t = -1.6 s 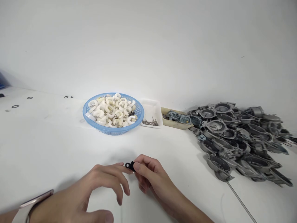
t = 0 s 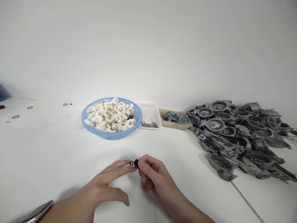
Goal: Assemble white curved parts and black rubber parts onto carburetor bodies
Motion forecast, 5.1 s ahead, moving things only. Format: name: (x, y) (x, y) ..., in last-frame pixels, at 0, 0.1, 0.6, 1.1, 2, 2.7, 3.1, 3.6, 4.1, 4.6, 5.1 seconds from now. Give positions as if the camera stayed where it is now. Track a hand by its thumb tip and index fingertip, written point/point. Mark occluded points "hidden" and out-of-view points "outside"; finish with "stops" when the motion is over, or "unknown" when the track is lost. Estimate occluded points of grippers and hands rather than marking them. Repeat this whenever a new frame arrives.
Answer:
black rubber part: (135, 164) (134, 164) (135, 163) (137, 158) (136, 161) (134, 168) (133, 170) (134, 171) (135, 168) (137, 161) (137, 162)
left hand: outside/(129, 206) outside/(129, 205) outside/(127, 201) outside/(134, 199) outside/(132, 202) outside/(124, 202) (104, 179)/(122, 198) (101, 159)/(119, 188) (102, 161)/(121, 183) outside/(130, 164) outside/(129, 168)
right hand: (138, 158)/(138, 170) (138, 159)/(138, 171) (138, 158)/(138, 170) (139, 157)/(138, 165) (138, 158)/(139, 169) (136, 162)/(139, 175) (135, 163)/(141, 181) (135, 162)/(139, 185) (135, 162)/(141, 181) (137, 159)/(141, 172) (138, 160)/(142, 173)

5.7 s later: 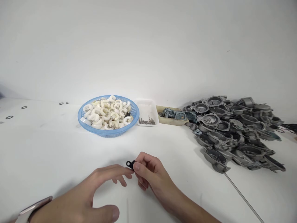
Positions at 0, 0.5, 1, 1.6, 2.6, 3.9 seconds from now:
black rubber part: (131, 165) (129, 168) (129, 168) (126, 173) (120, 179) (124, 173)
left hand: (113, 210)/(125, 170) (114, 204)/(126, 178) (120, 183)/(124, 183) (123, 173)/(121, 198) (124, 177)/(120, 203) outside
right hand: (132, 162)/(136, 172) (130, 165)/(135, 176) (130, 165)/(136, 177) (128, 173)/(130, 180) (122, 178)/(128, 184) (125, 170)/(129, 176)

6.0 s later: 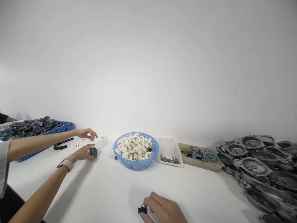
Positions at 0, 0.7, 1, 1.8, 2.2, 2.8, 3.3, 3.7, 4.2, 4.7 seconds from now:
grey metal carburetor body: (93, 152) (121, 178) (133, 187) (126, 189) (125, 188) (123, 187) (124, 187) (123, 186) (124, 187) (124, 189)
white curved plastic float: hidden hidden hidden (139, 148) (138, 181) (130, 179) (130, 172) (127, 183) (127, 185) (125, 185)
left hand: (94, 153)/(94, 149) (119, 192)/(123, 168) (134, 203)/(139, 181) (120, 208)/(133, 177) (119, 205)/(132, 176) (120, 201)/(130, 184) (121, 201)/(131, 181) (121, 201)/(131, 179) (122, 203)/(129, 178) (122, 203)/(131, 172)

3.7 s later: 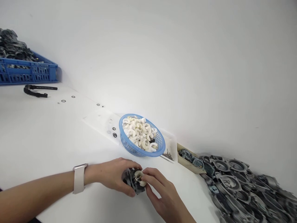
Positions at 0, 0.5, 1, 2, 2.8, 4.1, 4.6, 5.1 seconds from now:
grey metal carburetor body: (135, 180) (135, 181) (134, 183) (135, 184) (138, 186) (137, 189) stops
white curved plastic float: (139, 178) (139, 180) (136, 179) (135, 180) (136, 182) (134, 183) stops
small metal pin: hidden hidden hidden (177, 150) (142, 176) (142, 183) hidden hidden
left hand: (135, 200)/(144, 175) (135, 202)/(140, 171) (133, 199)/(144, 166) (134, 201)/(142, 172) (137, 190)/(143, 181) (133, 188)/(140, 181) stops
right hand: (150, 183)/(140, 179) (160, 172)/(154, 166) unknown

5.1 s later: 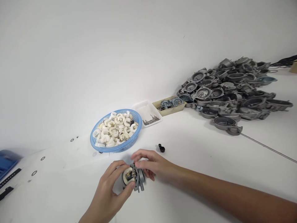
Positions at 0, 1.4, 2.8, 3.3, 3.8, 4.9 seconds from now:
right hand: (135, 164)/(131, 160) (134, 164)/(131, 161) (134, 164)/(131, 163) (133, 161)/(133, 166) stops

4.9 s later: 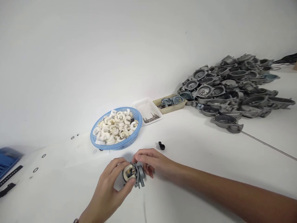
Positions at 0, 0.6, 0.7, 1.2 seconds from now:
grey metal carburetor body: (134, 174) (127, 172) (128, 172) (146, 181)
white curved plastic float: (129, 172) (124, 170) (126, 171) (147, 178)
left hand: (130, 177)/(132, 167) (123, 177)/(125, 155) (120, 175)/(124, 154) (123, 178)/(123, 158)
right hand: (134, 157)/(134, 165) (134, 182)/(124, 160) (135, 184)/(122, 162) (162, 192)/(137, 166)

